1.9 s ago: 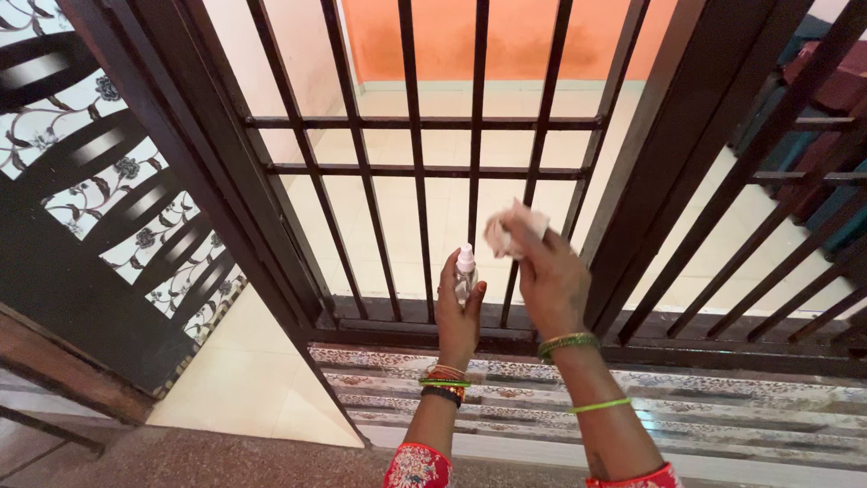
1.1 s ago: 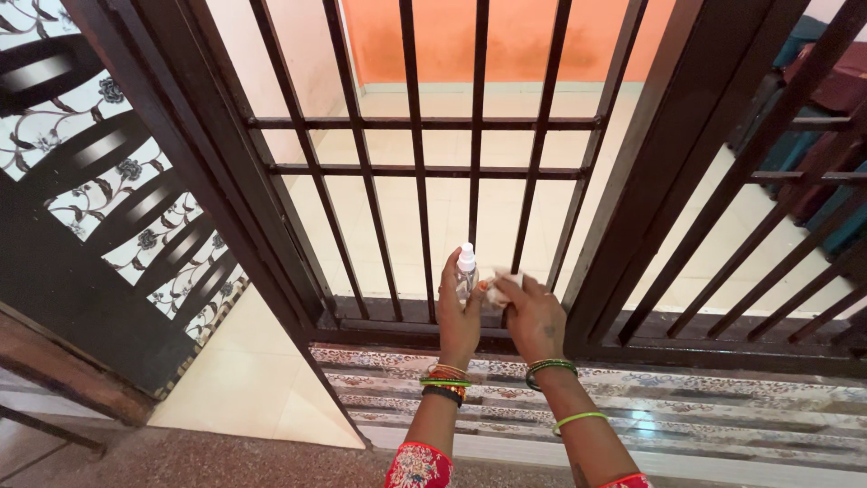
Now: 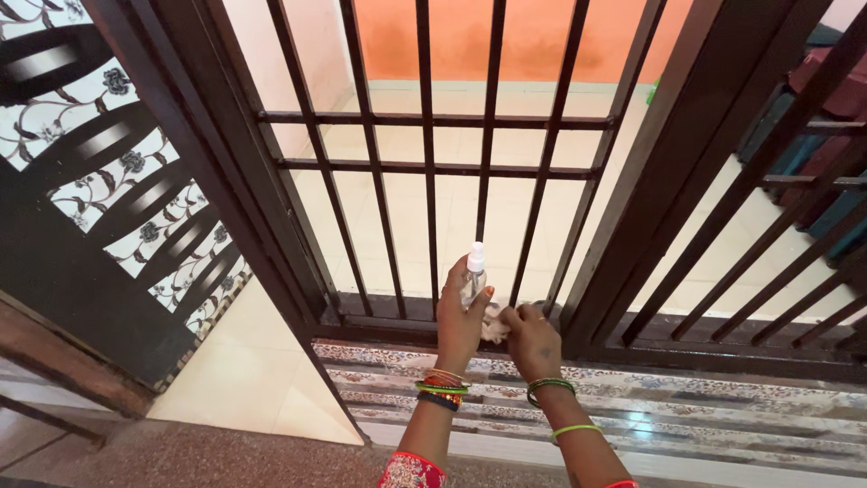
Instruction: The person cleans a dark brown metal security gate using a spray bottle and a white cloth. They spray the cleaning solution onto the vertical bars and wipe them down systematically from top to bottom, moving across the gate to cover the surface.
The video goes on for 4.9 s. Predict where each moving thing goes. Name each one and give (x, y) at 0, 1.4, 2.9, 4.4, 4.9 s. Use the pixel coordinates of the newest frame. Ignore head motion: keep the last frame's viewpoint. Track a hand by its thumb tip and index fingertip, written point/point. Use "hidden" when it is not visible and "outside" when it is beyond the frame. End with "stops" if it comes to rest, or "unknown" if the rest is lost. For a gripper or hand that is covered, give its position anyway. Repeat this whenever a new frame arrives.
small clear spray bottle: (474, 275) (464, 283) (459, 290) (451, 295) (451, 294)
white cleaning cloth: (499, 321) (508, 235) (504, 270) (516, 218) (497, 321)
left hand: (491, 288)/(468, 254) (480, 299)/(462, 256) (476, 304)/(459, 253) (471, 302)/(447, 259) (472, 303)/(450, 257)
right hand: (513, 326)/(506, 320) (522, 246)/(517, 232) (522, 283)/(512, 267) (538, 230)/(526, 215) (509, 335)/(498, 317)

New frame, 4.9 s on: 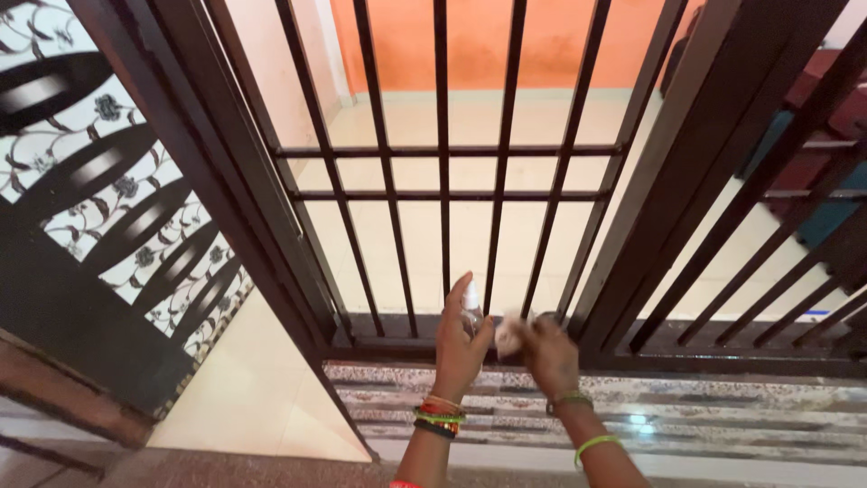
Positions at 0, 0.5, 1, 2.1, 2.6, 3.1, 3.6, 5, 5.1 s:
small clear spray bottle: (470, 310) (476, 314) (466, 315) (466, 314) (460, 319) (451, 318) (445, 323) (446, 333) (443, 334)
white cleaning cloth: (511, 335) (527, 289) (522, 259) (531, 275) (496, 336) (500, 265) (487, 298) (486, 332) (489, 326)
left hand: (490, 318)/(468, 274) (493, 319)/(474, 270) (484, 323)/(465, 280) (484, 318)/(463, 278) (476, 326)/(459, 284) (468, 322)/(447, 285) (461, 330)/(441, 291) (462, 342)/(440, 297) (458, 338)/(439, 297)
right hand: (524, 348)/(512, 331) (537, 299)/(526, 291) (537, 264)/(532, 253) (546, 280)/(538, 273) (499, 337)/(499, 326) (489, 279)/(496, 257) (490, 308)/(494, 284) (487, 340)/(487, 328) (494, 329)/(490, 319)

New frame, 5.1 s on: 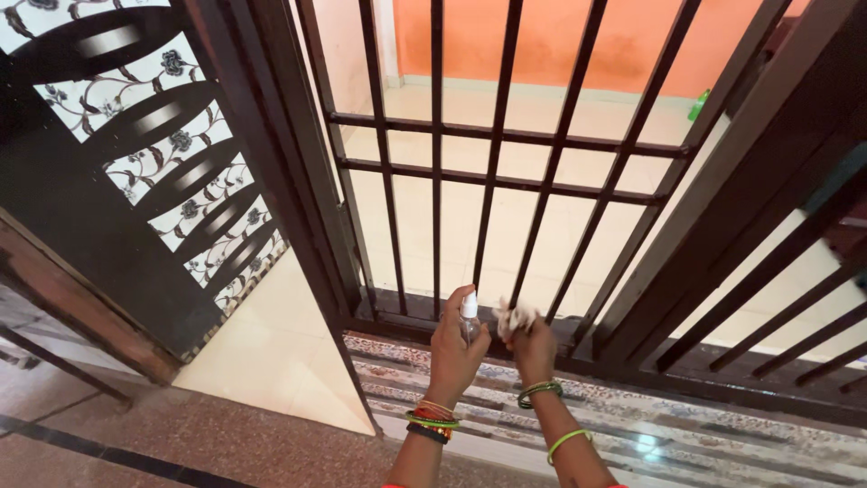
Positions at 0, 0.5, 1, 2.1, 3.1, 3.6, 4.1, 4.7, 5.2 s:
small clear spray bottle: (469, 319) (455, 310) (449, 304) (444, 304) (428, 305) (422, 298) (419, 302) (421, 304) (426, 305)
white cleaning cloth: (515, 319) (532, 269) (541, 247) (521, 279) (502, 324) (513, 231) (493, 324) (476, 292) (483, 263)
left hand: (484, 325)/(470, 282) (471, 319)/(457, 274) (463, 315)/(451, 270) (459, 314)/(448, 271) (444, 315)/(425, 266) (438, 308)/(421, 264) (438, 309)/(417, 264) (434, 316)/(421, 270) (439, 317)/(427, 270)
right hand: (519, 323)/(517, 312) (528, 282)/(532, 280) (533, 256)/(548, 245) (503, 284)/(526, 277) (496, 339)/(490, 319) (497, 242)/(498, 232) (475, 326)/(479, 324) (467, 313)/(469, 307) (488, 265)/(489, 257)

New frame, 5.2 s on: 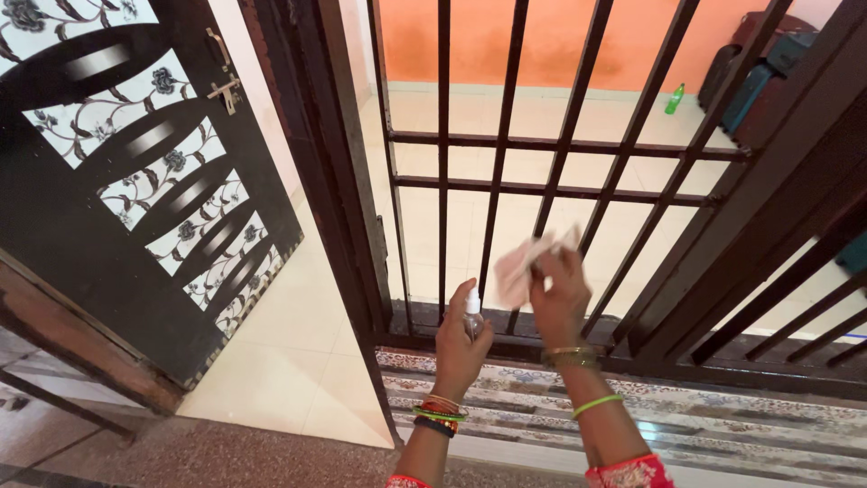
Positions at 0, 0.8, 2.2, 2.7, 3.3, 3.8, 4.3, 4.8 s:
small clear spray bottle: (473, 313) (466, 311) (448, 319) (452, 312) (451, 308) (442, 314) (435, 315) (429, 321)
white cleaning cloth: (526, 266) (514, 290) (477, 337) (476, 275) (482, 208) (512, 299) (481, 278) (458, 272)
left hand: (487, 324)/(471, 277) (482, 319)/(462, 275) (463, 324)/(446, 283) (466, 322)/(447, 278) (466, 318)/(452, 275) (453, 324)/(435, 280) (448, 325)/(432, 281) (443, 332)/(429, 286)
right hand: (530, 267)/(532, 259) (525, 310)/(529, 299) (483, 333)/(479, 325) (503, 279)/(502, 271) (497, 224)/(506, 202) (489, 303)/(492, 301) (482, 292)/(482, 285) (454, 271)/(446, 263)

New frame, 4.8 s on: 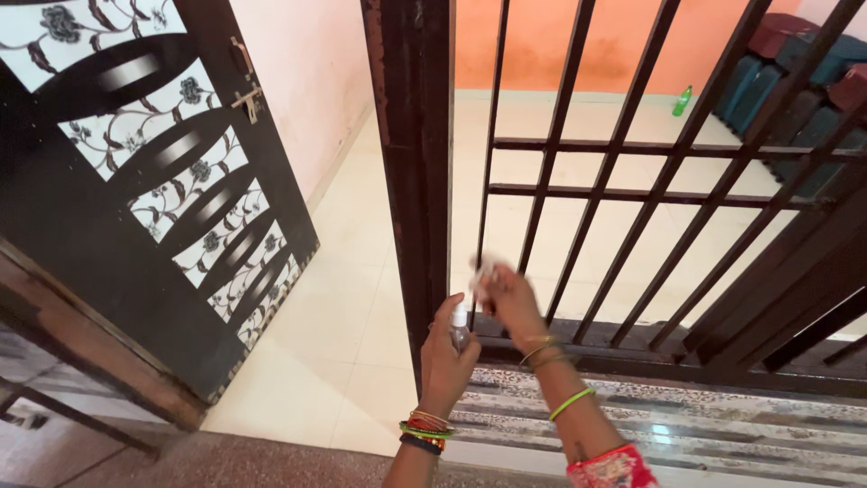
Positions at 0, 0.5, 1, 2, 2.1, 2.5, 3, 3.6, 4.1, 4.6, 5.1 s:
white cleaning cloth: (486, 278) (489, 327) (502, 221) (491, 316) (495, 333) (506, 324) (500, 307) (502, 224) (504, 307) (508, 323) (511, 232)
right hand: (483, 277)/(473, 268) (478, 334)/(487, 322) (495, 258)/(497, 224) (508, 338)/(501, 321) (509, 350)/(501, 335) (515, 328)/(514, 315) (502, 323)/(505, 310) (515, 243)/(517, 214) (508, 320)/(512, 302) (512, 319)/(507, 330) (509, 253)/(511, 230)

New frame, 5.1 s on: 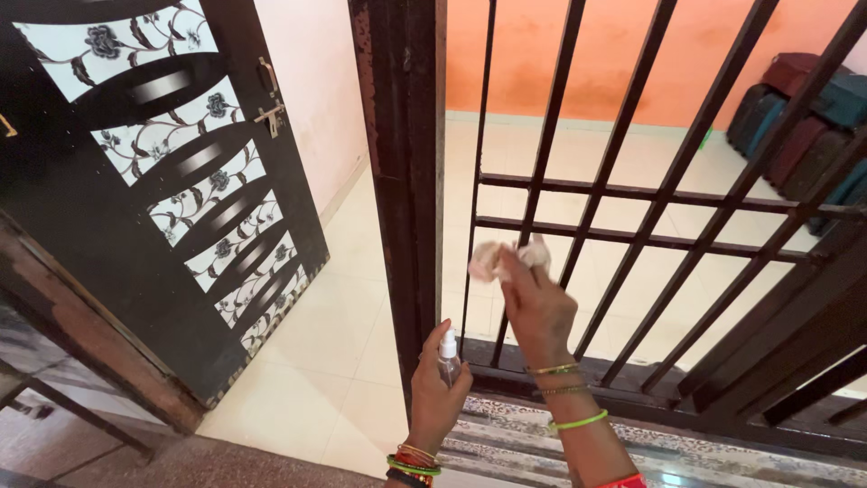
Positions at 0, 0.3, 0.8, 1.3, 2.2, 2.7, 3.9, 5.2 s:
small clear spray bottle: (448, 357) (440, 361) (425, 356) (419, 359) (418, 376) (433, 360) (433, 373) (439, 380)
white cleaning cloth: (501, 260) (497, 362) (467, 269) (461, 319) (478, 386) (511, 396) (480, 383) (522, 385)
left hand: (464, 368)/(447, 324) (456, 372)/(437, 324) (443, 365)/(421, 322) (438, 369)/(414, 323) (437, 383)/(412, 340) (449, 369)/(432, 325) (445, 383)/(431, 341) (449, 392)/(439, 348)
right hand: (499, 281)/(502, 259) (487, 378)/(488, 343) (465, 280)/(474, 253) (457, 321)/(466, 304) (463, 396)/(467, 382) (495, 404)/(503, 398) (475, 376)/(488, 379) (505, 378)/(511, 374)

